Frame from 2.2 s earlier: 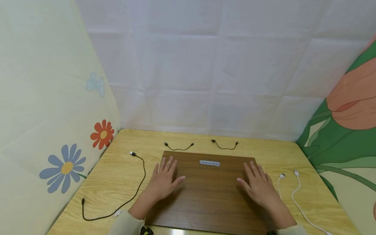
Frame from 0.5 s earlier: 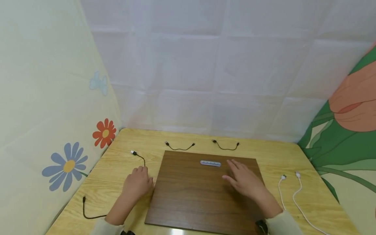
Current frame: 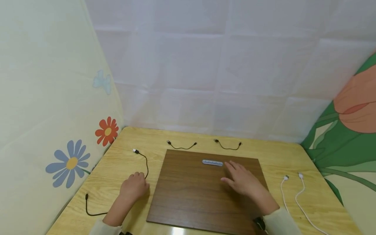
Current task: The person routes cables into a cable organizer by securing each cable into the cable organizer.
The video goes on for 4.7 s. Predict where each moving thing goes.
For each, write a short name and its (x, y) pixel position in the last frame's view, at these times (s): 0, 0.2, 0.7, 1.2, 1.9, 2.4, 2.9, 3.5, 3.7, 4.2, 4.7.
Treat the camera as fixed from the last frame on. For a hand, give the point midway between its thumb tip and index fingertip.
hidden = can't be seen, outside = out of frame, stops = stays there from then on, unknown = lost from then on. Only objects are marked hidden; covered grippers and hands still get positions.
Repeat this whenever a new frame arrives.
long black USB cable: (135, 194) (135, 194) (136, 193) (135, 193) (129, 186) (124, 179) (127, 179) (135, 180) (138, 180) (144, 182) (152, 182)
left hand: (143, 184) (141, 185) (140, 184) (141, 183) (141, 171) (140, 160) (145, 158) (153, 157) (157, 157) (163, 159) (172, 160)
right hand: (226, 172) (229, 175) (238, 182) unknown

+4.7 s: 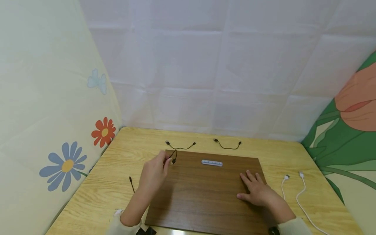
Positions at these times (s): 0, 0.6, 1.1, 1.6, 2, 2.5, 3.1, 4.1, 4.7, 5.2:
long black USB cable: (150, 185) (155, 186) (158, 186) (160, 187) (164, 187) (168, 189) (170, 190) (171, 189) (182, 191) (188, 196)
left hand: (170, 162) (177, 163) (180, 165) (182, 166) (186, 167) (192, 169) (193, 170) (192, 180) (193, 191) (194, 198)

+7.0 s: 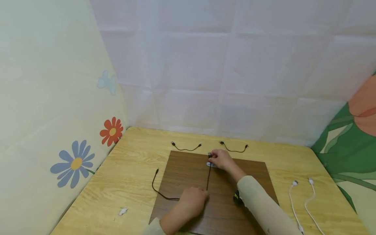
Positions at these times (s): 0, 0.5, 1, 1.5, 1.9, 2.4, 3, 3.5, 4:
long black USB cable: (197, 199) (197, 197) (196, 196) (197, 198) (196, 200) (197, 203) (197, 206) stops
left hand: (206, 202) (205, 200) (205, 201) (203, 202) (206, 203) (205, 203) (204, 205) (194, 183) (189, 166)

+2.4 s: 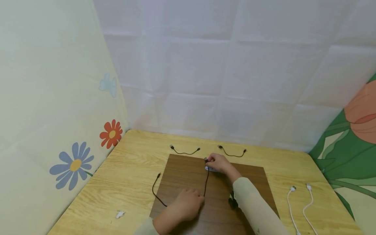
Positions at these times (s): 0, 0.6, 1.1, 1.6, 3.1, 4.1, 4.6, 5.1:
short black USB cable: (185, 153) (185, 153) (185, 153) (185, 153) (183, 153) (182, 154) (183, 150) (179, 139)
left hand: (203, 207) (202, 209) (192, 187) (188, 169) (171, 151) (174, 152) (177, 140) (178, 130)

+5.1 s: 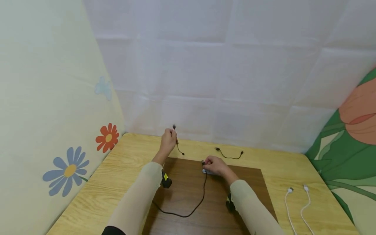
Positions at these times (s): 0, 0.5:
left hand: (176, 133) (184, 132)

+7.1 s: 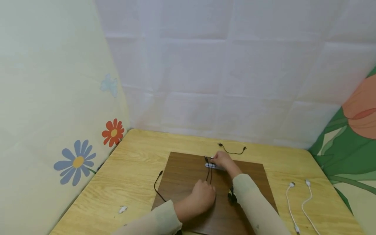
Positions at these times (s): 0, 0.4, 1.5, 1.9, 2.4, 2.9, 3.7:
left hand: (212, 197) (211, 196) (199, 186) (190, 183) (190, 183) unknown
right hand: (216, 163) (216, 163) (218, 161) (218, 161) (219, 160) (227, 154) (228, 149)

